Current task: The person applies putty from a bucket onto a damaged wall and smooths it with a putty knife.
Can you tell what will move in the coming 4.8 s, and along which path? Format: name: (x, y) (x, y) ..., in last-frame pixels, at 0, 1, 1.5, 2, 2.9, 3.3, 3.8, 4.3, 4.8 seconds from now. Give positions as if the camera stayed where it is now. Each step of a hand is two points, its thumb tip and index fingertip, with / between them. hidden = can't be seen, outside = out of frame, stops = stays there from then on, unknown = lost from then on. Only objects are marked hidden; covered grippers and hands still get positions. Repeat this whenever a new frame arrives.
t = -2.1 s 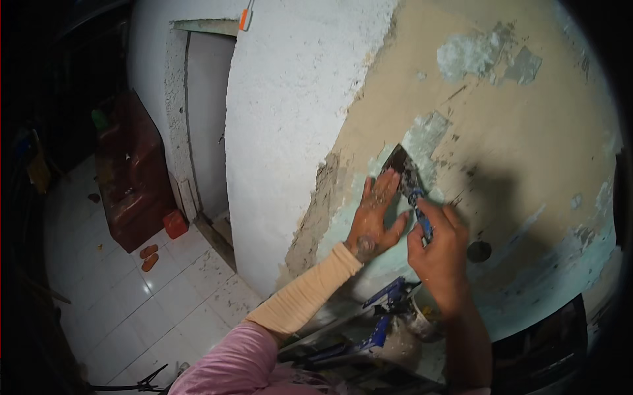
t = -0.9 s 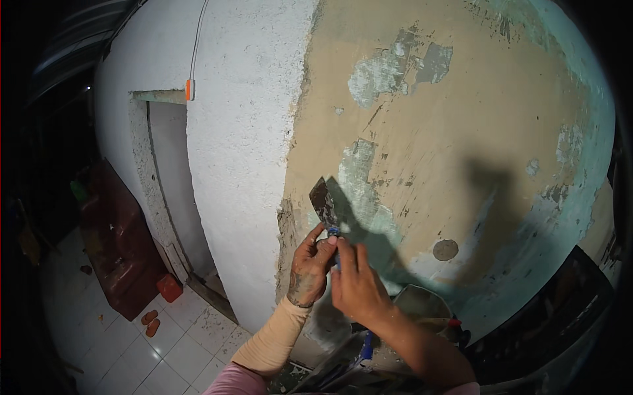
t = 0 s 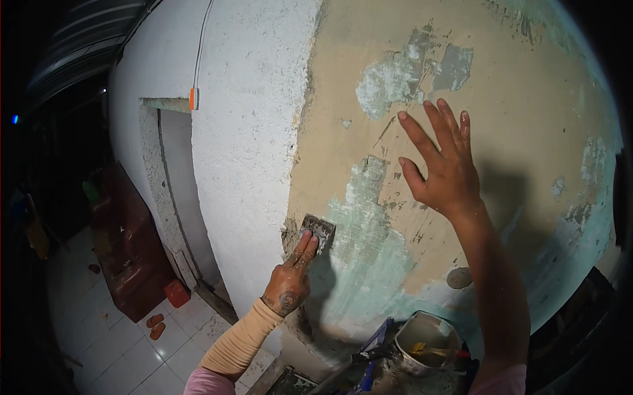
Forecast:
metal putty knife with blue handle: (314, 238) (311, 235) (317, 230) (316, 195) (314, 227) (319, 223) (321, 220) (324, 208) (325, 226)
left hand: (297, 277)/(316, 238) (293, 271)/(315, 236) (302, 265)/(318, 229) (304, 235)/(319, 191) (297, 261)/(318, 225) (310, 260)/(327, 222) (307, 259)/(327, 219) (302, 245)/(328, 209) (308, 268)/(330, 227)
right hand: (411, 158)/(403, 116) (412, 156)/(405, 115) (416, 153)/(410, 112) (419, 165)/(415, 124) (427, 226)/(419, 198) (428, 227)/(423, 198) stops

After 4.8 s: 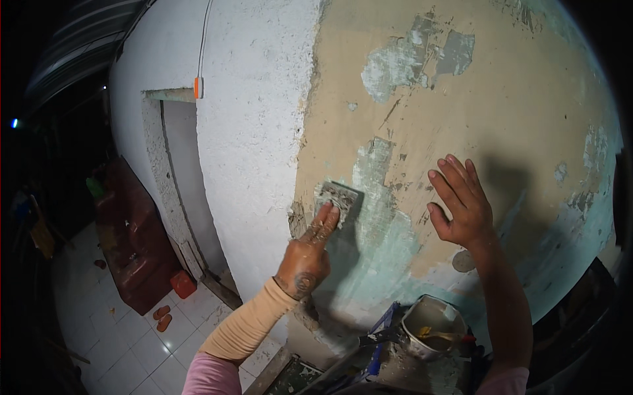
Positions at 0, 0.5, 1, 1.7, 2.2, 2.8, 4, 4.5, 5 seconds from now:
metal putty knife with blue handle: (331, 208) (344, 199) (332, 205) (336, 141) (341, 192) (346, 194) (355, 162) (340, 199) (348, 150)
left hand: (314, 251)/(336, 209) (329, 242)/(346, 196) (319, 246)/(337, 199) (325, 195)/(341, 143) (320, 237)/(345, 193) (329, 238)/(351, 192) (342, 211)/(360, 160) (327, 237)/(345, 193) (336, 202)/(354, 148)

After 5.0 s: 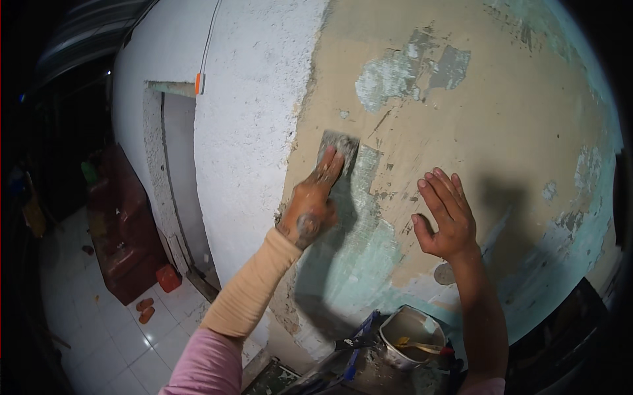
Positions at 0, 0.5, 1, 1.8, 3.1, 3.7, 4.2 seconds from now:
metal putty knife with blue handle: (336, 156) (333, 205) (341, 180) (351, 142) (363, 142) (341, 193) (336, 139)
left hand: (322, 206)/(342, 154) (313, 244)/(339, 202) (324, 220)/(345, 177) (335, 191)/(356, 141) (349, 191)/(370, 141) (329, 229)/(348, 184) (322, 184)/(341, 137)

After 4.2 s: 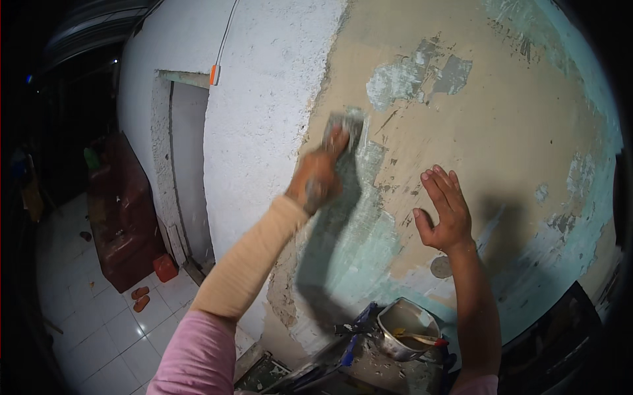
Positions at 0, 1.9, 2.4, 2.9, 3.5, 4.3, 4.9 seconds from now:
metal putty knife with blue handle: (340, 136) (323, 163) (306, 219) (303, 282) (406, 299) hidden hidden
left hand: (325, 177)/(345, 135) (301, 200)/(326, 161) (291, 249)/(312, 215) (309, 305)/(304, 268) (359, 324)/(370, 279) (392, 317)/(393, 313) (393, 322)/(403, 316)
right hand: (420, 209)/(423, 176) (413, 211)/(417, 177) (419, 210)/(424, 176) (346, 288)/(352, 258) (407, 302)/(408, 277) (400, 332)/(403, 330) (395, 333)/(400, 330)

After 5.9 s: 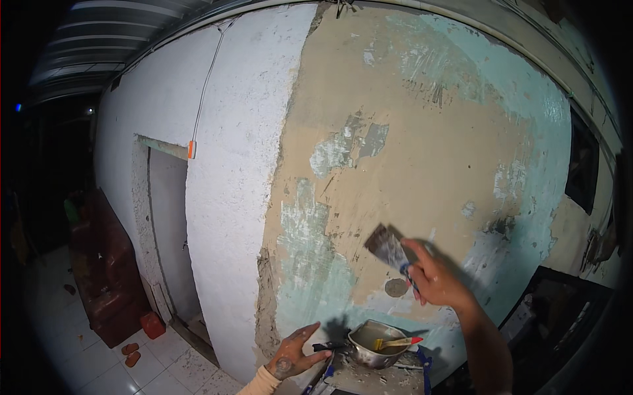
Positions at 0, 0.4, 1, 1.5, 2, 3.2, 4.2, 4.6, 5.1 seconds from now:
metal putty knife with blue handle: (398, 258) (377, 157) (344, 149) (407, 148) (401, 135) (350, 124) (352, 137) (334, 125) (329, 123)
left hand: (330, 356)/(316, 325) (300, 376)/(298, 355) (296, 392)/(318, 379) (309, 387)/(316, 375) (318, 392)/(324, 389) (316, 388)/(325, 384) (308, 384)/(315, 380) (281, 330)/(283, 328) (293, 290)/(294, 279)
right hand: (409, 276)/(399, 252) (391, 164)/(387, 150) (364, 158)/(361, 151) (429, 154)/(427, 145) (429, 134)/(429, 134) (377, 114)/(380, 113) (363, 127)/(363, 124) (348, 106)/(352, 100) (343, 102)/(349, 96)

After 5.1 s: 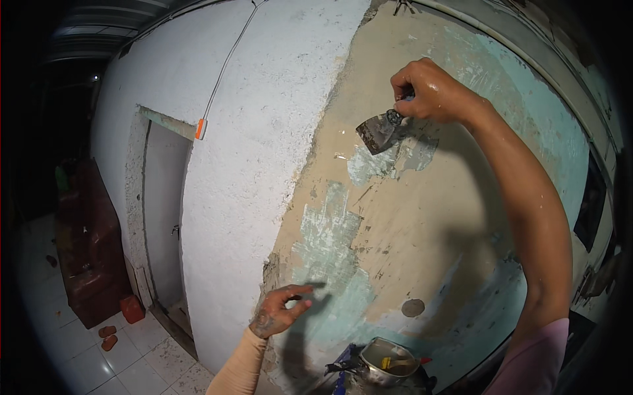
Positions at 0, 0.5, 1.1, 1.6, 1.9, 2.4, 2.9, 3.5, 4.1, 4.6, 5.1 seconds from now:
metal putty knife with blue handle: (386, 125) (375, 152) (388, 116) (380, 150) (391, 151) (345, 223) (328, 211) (336, 195) (338, 198) (339, 199) (343, 185)
left hand: (309, 304)/(310, 291) (313, 274)/(311, 256) (306, 276)/(302, 258) (300, 278)/(296, 257) (307, 286)/(303, 266) (343, 248)/(332, 223) (314, 245)/(325, 210) (320, 232)/(331, 195) (318, 231)/(335, 197) (327, 232)/(336, 197) (341, 216)/(339, 186)
right hand: (406, 106)/(413, 101) (399, 127)/(402, 121) (404, 95)/(412, 90) (387, 143)/(391, 138) (404, 149)/(408, 147) (344, 269)/(353, 242) (401, 268)/(397, 241) (453, 243)/(461, 214) (453, 240)/(464, 213) (455, 238)/(468, 214) unknown

